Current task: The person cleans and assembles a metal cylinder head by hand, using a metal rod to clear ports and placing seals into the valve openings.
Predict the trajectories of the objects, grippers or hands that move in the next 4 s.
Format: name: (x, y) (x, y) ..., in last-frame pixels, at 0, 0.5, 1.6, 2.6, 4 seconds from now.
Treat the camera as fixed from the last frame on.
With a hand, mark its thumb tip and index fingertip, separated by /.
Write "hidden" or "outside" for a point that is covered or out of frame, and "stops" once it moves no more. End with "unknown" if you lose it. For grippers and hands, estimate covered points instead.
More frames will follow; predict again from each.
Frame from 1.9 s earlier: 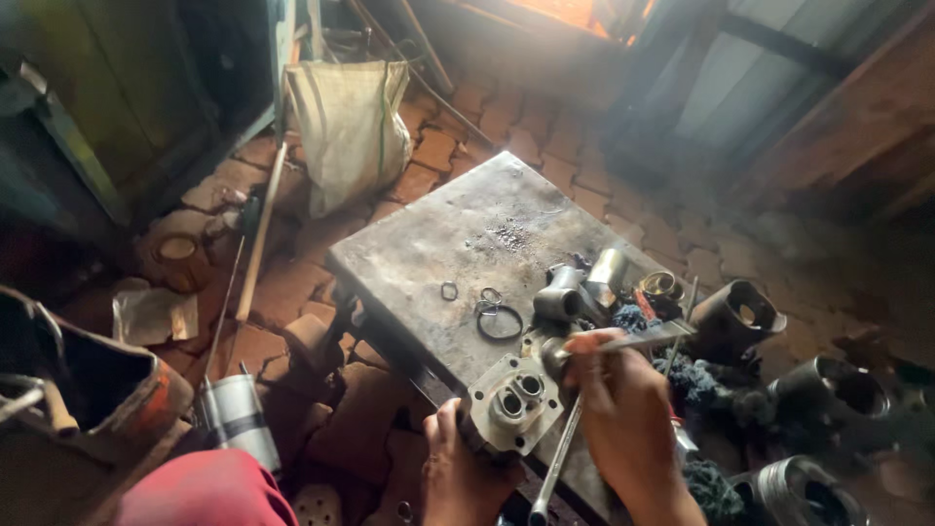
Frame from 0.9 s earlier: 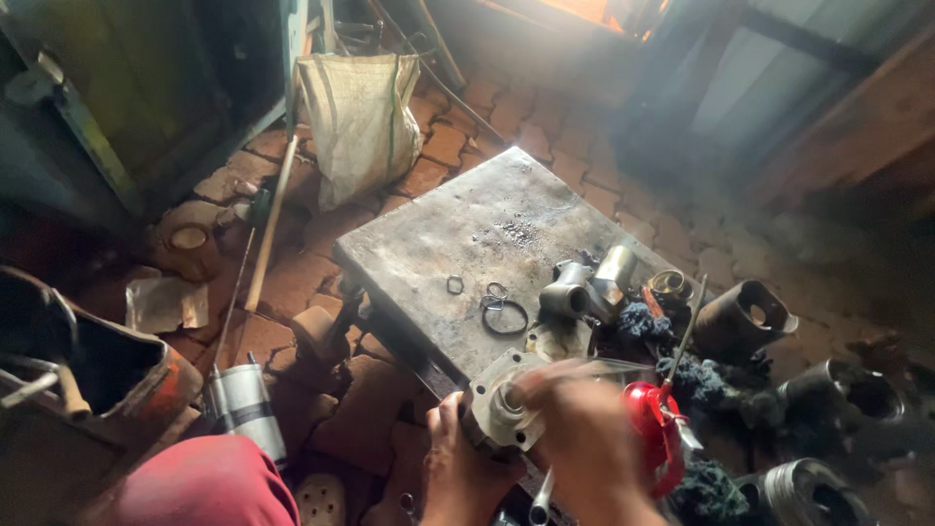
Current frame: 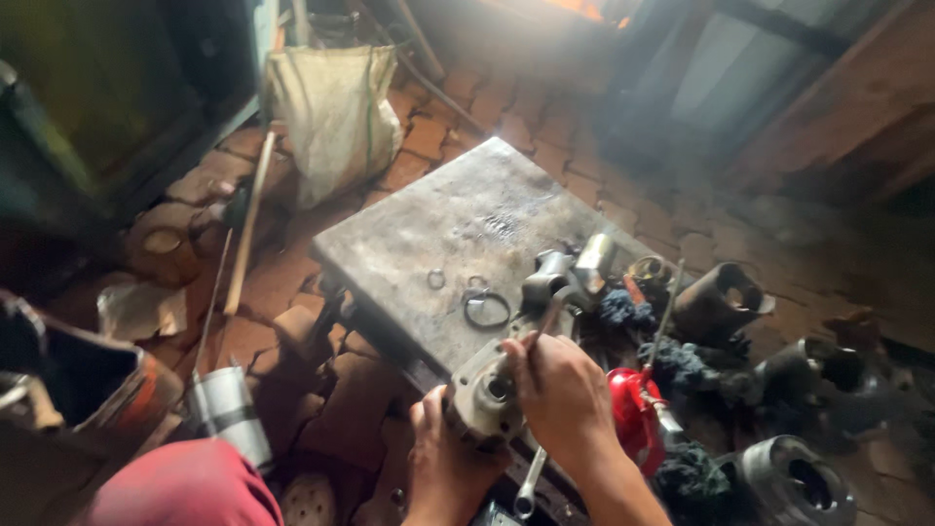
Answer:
steel engine valve (rod with disc head): (544, 329) (624, 355) (531, 369) (603, 346) (666, 368)
metal cylinder head with two ports: (488, 394) (498, 392) (489, 396) (504, 393) (506, 407)
left hand: (504, 448)/(447, 385) (506, 453)/(444, 378) (499, 461)/(444, 379) (464, 412)/(440, 379) (503, 472)/(448, 392)
right hand: (514, 340)/(526, 349) (581, 352)/(573, 349) (522, 393)/(528, 394) (566, 332)/(570, 333) (619, 356)/(601, 362)

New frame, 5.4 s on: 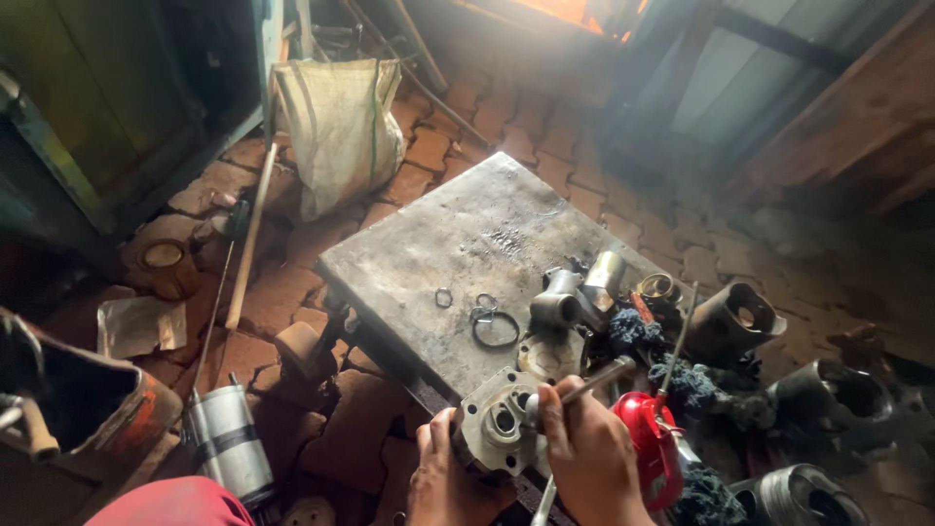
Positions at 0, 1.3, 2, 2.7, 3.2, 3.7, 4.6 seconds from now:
steel engine valve (rod with disc head): (576, 392) (594, 421) (657, 392) (566, 379) (585, 388) (622, 406) hidden
right hand: (557, 384)/(559, 398) (549, 394)/(548, 399) (610, 382)/(600, 385) (532, 372)/(530, 385) (541, 388)/(535, 386) (607, 393)/(591, 406) (619, 467)/(611, 432)

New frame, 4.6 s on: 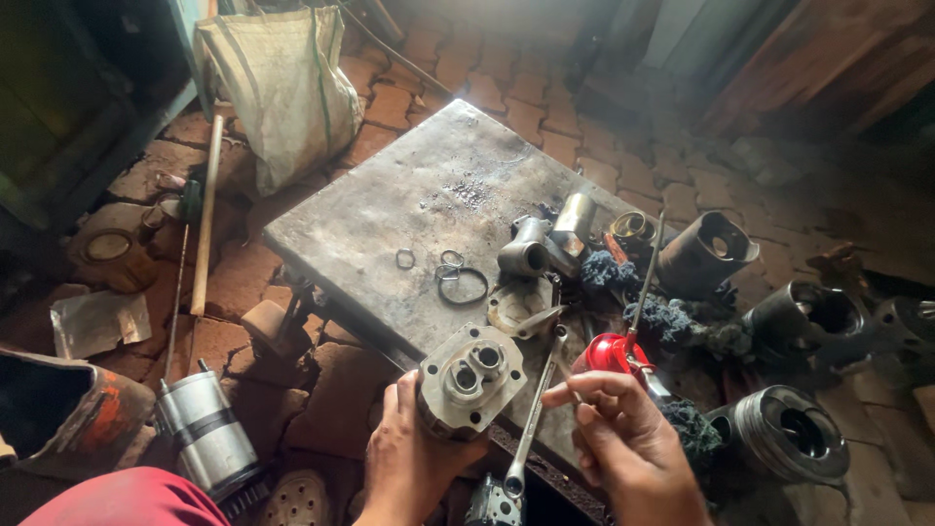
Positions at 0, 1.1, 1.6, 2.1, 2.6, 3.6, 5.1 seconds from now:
small metal hammer: (557, 358) (504, 350) (543, 356) (493, 377) (483, 372) (522, 350) (552, 311)
right hand: (583, 410)/(574, 377) (541, 394)/(529, 353) (561, 409)/(560, 367) (532, 428)/(515, 388) (529, 419)/(513, 379) (553, 392)/(543, 353) (630, 376)/(610, 346)

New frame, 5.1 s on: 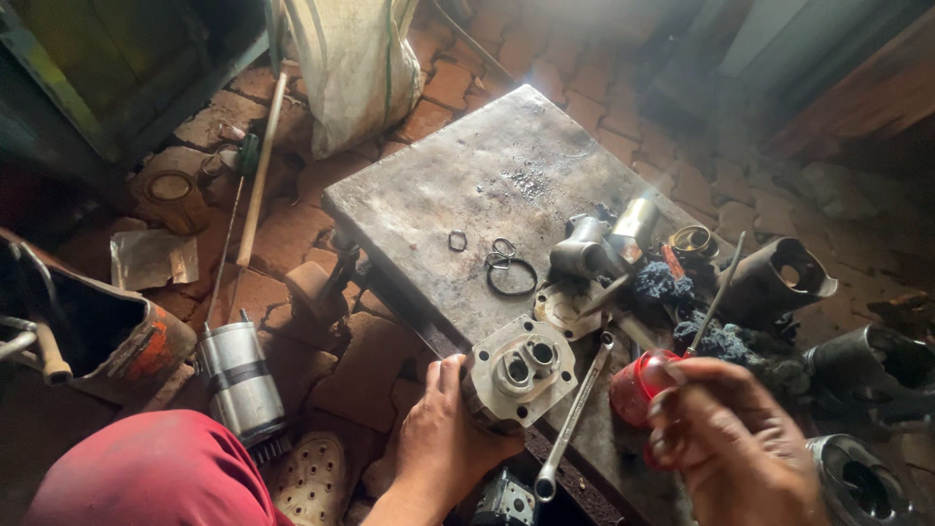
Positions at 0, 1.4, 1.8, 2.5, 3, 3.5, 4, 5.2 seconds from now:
steel engine valve (rod with disc head): hidden (632, 340) (625, 323) (537, 304) (560, 340) (604, 362) (601, 403) (623, 408)
metal cylinder head with two ports: (522, 370) (519, 376) (519, 372) (500, 382) (509, 379) (511, 378) (520, 372) (524, 374)
right hand: (704, 400)/(684, 365) (605, 339)/(596, 354) (581, 325)/(576, 334) (519, 321)/(530, 332) (536, 334)/(543, 343) (539, 353)/(544, 354) (553, 386)/(558, 383) (571, 380)/(564, 385)

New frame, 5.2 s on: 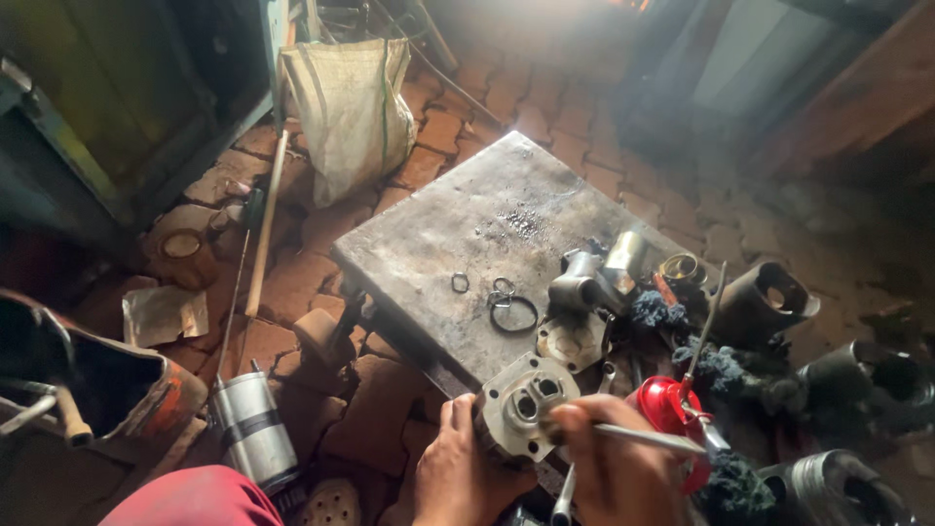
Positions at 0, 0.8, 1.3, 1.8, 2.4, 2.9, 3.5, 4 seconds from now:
steel engine valve (rod with disc head): (621, 432) (692, 413) (653, 415) (677, 389) (596, 371) (631, 368) (665, 358) (617, 366)
right hand: (570, 409)/(565, 415) (651, 398)/(629, 409) (638, 389)/(613, 387) (653, 375)/(640, 363) (589, 359)/(587, 369) (595, 373)/(594, 376) (664, 348)/(642, 347) (641, 338)/(623, 334)

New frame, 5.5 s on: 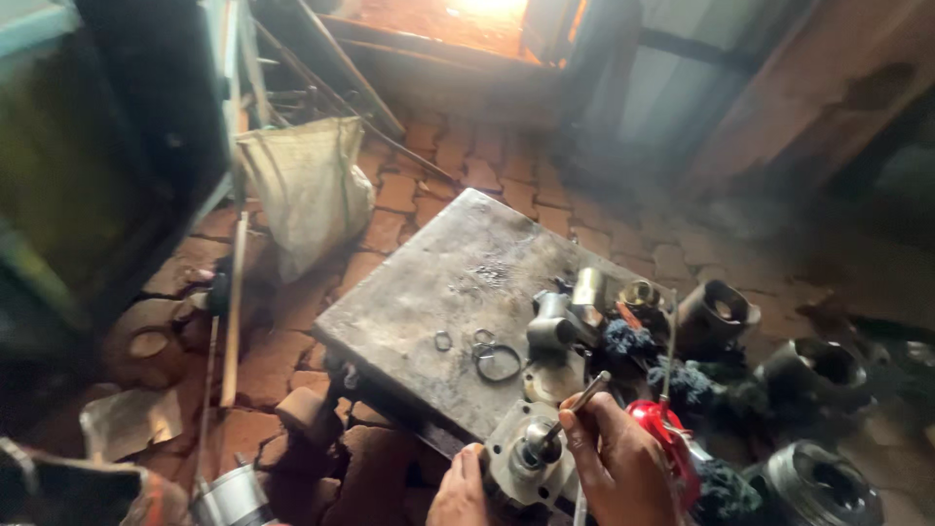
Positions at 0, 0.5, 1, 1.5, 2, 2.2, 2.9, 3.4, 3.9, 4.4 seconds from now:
steel engine valve (rod with disc head): (574, 409) (623, 424) (542, 426) (581, 398) (647, 370) (577, 376) (624, 418) (668, 408) (624, 407) (644, 391)
left hand: (474, 472)/(471, 441) (533, 515)/(474, 447) (543, 515)/(482, 445) (539, 517)/(478, 445) (542, 516)/(480, 441) (546, 521)/(483, 442) (550, 518)/(486, 443) (550, 513)/(488, 443) (559, 504)/(499, 438) (548, 500)/(483, 438)
right hand: (576, 420)/(577, 415) (580, 427)/(579, 417) (550, 447)/(557, 435) (571, 411)/(573, 396) (600, 391)/(599, 382) (568, 402)/(572, 399) (586, 435)/(587, 417) (622, 426)/(623, 414) (604, 412)/(602, 401) (622, 395)/(616, 388)

